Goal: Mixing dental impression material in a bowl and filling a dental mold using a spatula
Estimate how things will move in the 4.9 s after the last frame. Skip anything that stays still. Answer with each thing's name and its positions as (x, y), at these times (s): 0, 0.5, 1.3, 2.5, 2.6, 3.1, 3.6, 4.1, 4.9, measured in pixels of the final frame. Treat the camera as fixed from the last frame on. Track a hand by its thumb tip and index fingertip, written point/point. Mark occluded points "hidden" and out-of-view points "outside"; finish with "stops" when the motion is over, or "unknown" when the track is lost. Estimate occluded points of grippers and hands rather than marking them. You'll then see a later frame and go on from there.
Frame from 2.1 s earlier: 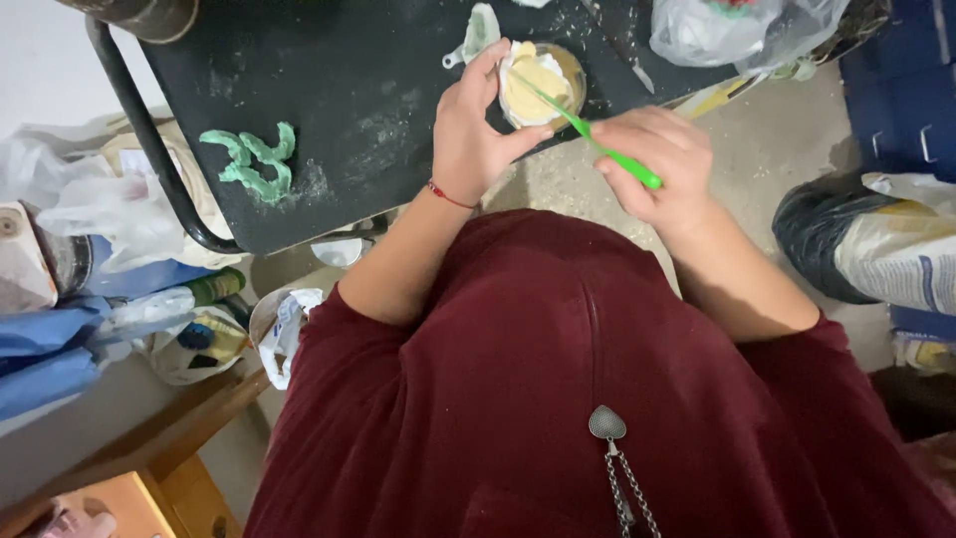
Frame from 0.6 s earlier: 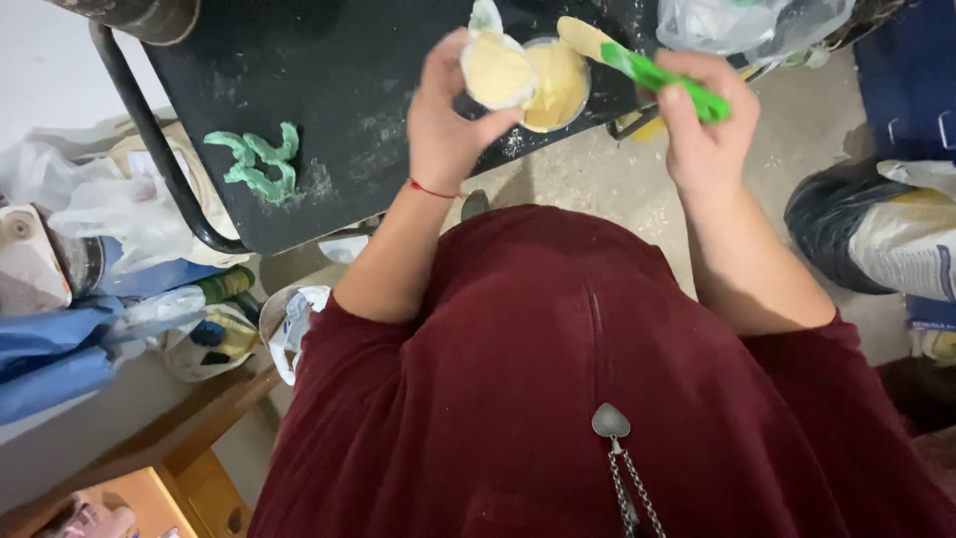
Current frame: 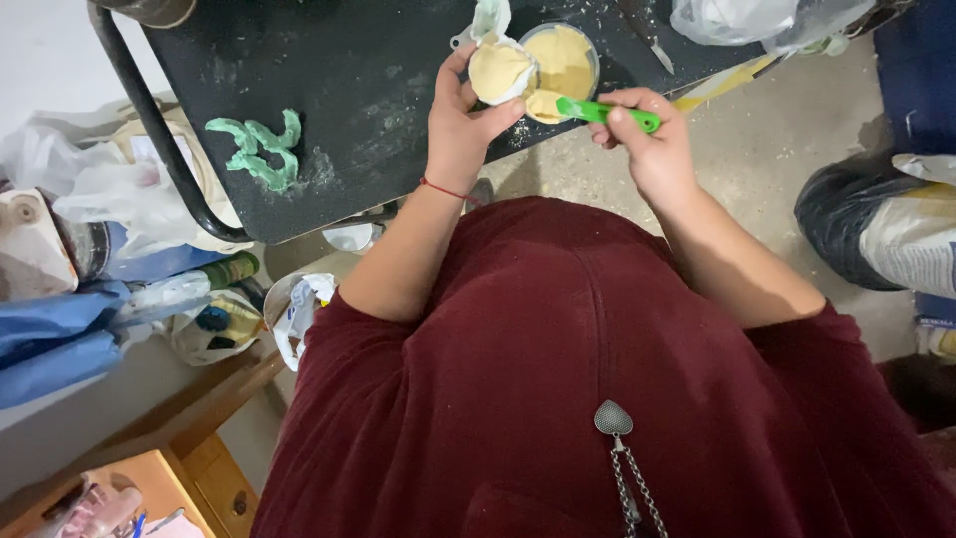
green-handled spatula: (593, 112) (638, 70) (612, 121) (637, 110) (631, 114) (641, 117) (627, 117) (617, 129) (595, 82)
white dental impression mold: (500, 72) (497, 61) (545, 74) (548, 83) (545, 77) (537, 72) (546, 82) (539, 80) (432, 3)
left hand: (523, 106)/(478, 49) (521, 100)/(465, 26) (567, 128)/(521, 33) (562, 140)/(517, 37) (558, 138)/(514, 36) (557, 129)/(506, 34) (560, 138)/(517, 41) (556, 134)/(508, 38) (456, 43)/outside
right hand: (610, 112)/(600, 103) (677, 76)/(658, 69) (622, 154)/(619, 131) (652, 139)/(645, 116) (653, 144)/(647, 123) (673, 154)/(666, 128) (639, 149)/(635, 125) (633, 161)/(626, 137) (637, 78)/(649, 54)

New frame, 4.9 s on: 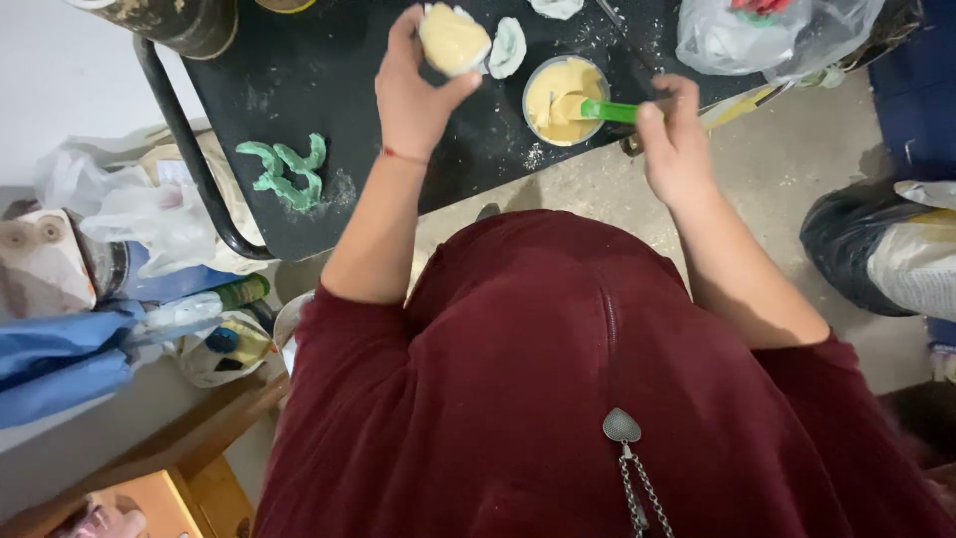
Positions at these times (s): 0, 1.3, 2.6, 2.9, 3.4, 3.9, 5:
green-handled spatula: (605, 111) (609, 116) hidden hidden (606, 112) (608, 127) (658, 129)
white dental impression mold: (454, 40) outside hidden hidden hidden hidden hidden
white dental impression mold: (556, 6) (556, 6) (612, 114) (589, 116) (483, 113) (512, 116) (558, 114)
left hand: (475, 75)/(423, 13) (552, 40)/outside (631, 169)/(610, 57) (610, 172)/(578, 70) (509, 145)/(458, 91) (521, 136)/(505, 109) (568, 166)/(539, 78)
right hand: (646, 106)/(655, 85) (749, 139)/(749, 116) (660, 119)/(652, 93) (642, 124)/(630, 94) (617, 120)/(620, 95) (618, 130)/(609, 119) (675, 156)/(687, 121)

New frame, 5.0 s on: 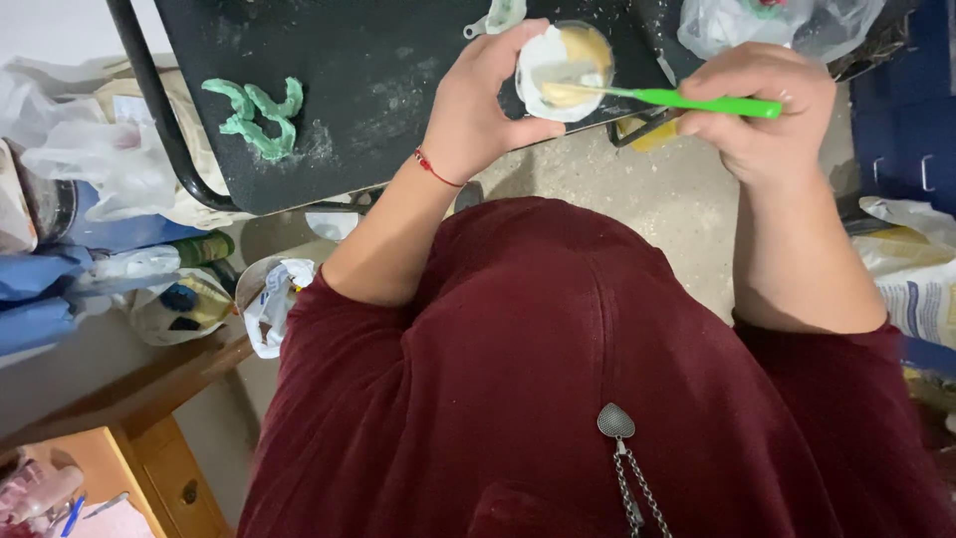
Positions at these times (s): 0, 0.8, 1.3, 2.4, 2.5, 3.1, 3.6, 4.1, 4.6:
green-handled spatula: (659, 97) (670, 111) (669, 63) (590, 64) (592, 64) (595, 64) (595, 72) (595, 73) (598, 65)
white dental impression mold: (556, 76) (557, 85) (479, 45) (510, 91) (522, 97) (526, 102) (527, 110) (527, 107) (525, 98)
left hand: (561, 132)/(541, 29) (555, 143)/(549, 46) (501, 93)/(454, 10) (523, 128)/(488, 56) (533, 132)/(501, 59) (540, 137)/(508, 73) stops
right hand: (673, 127)/(690, 91) (691, 149)/(700, 111) (682, 67)/(687, 51) (594, 53)/(595, 54) (599, 53)/(597, 55) (603, 59)/(603, 57) stops

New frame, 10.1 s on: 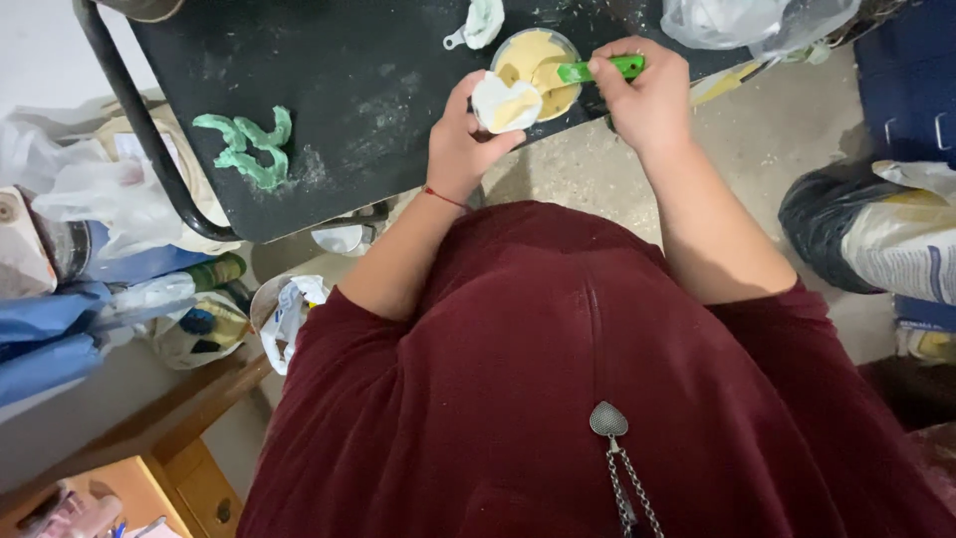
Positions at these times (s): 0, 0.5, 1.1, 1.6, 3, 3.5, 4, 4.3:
green-handled spatula: (584, 72) (585, 71) (584, 71) (583, 76) (582, 96) (626, 66) (632, 109) (628, 114)
white dental impression mold: (506, 105) (510, 107) (510, 105) (510, 112) (492, 79) (494, 81) (523, 95) (525, 100)
left hand: (520, 139)/(487, 77) (520, 141)/(486, 77) (520, 140)/(487, 76) (521, 142)/(485, 77) (512, 114)/(469, 57) (513, 116)/(465, 43) (536, 148)/(511, 56) (536, 149)/(514, 59)
right hand: (597, 62)/(597, 63) (597, 61)/(596, 62) (597, 62)/(597, 63) (597, 60)/(596, 62) (593, 85)/(590, 84) (671, 58)/(655, 56) (647, 135)/(656, 106) (654, 140)/(661, 108)

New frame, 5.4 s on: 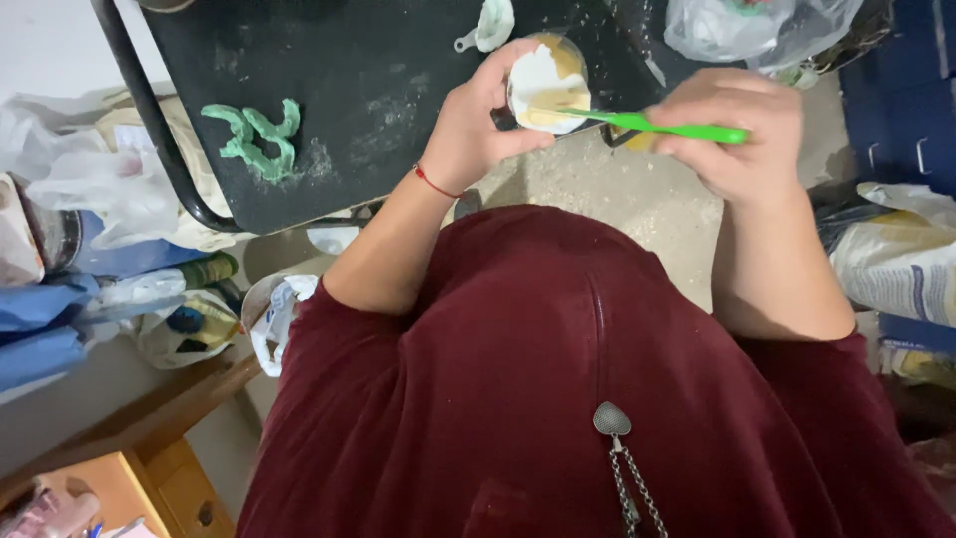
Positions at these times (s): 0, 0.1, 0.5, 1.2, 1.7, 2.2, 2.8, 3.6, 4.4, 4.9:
green-handled spatula: (636, 121) (635, 115) (638, 122) (664, 107) (671, 84) (577, 102) (615, 84) (640, 105) (675, 90) (672, 82)
white dental impression mold: (547, 91) (547, 88) (546, 95) (538, 85) (520, 76) (491, 79) (481, 62) (542, 70) (539, 61) (555, 85)
left hand: (554, 142)/(538, 48) (553, 142)/(536, 48) (553, 143)/(536, 49) (549, 143)/(527, 47) (534, 125)/(501, 34) (507, 111)/(471, 52) (502, 100)/(454, 31) (558, 119)/(528, 23) (555, 108)/(521, 16) (559, 139)/(544, 33)
right hand: (649, 145)/(652, 115) (654, 145)/(657, 115) (653, 148)/(656, 118) (688, 133)/(696, 108) (710, 100)/(711, 79) (580, 103)/(578, 93) (659, 77)/(638, 80) (647, 134)/(654, 101) (696, 116)/(702, 92) (688, 111)/(696, 78)

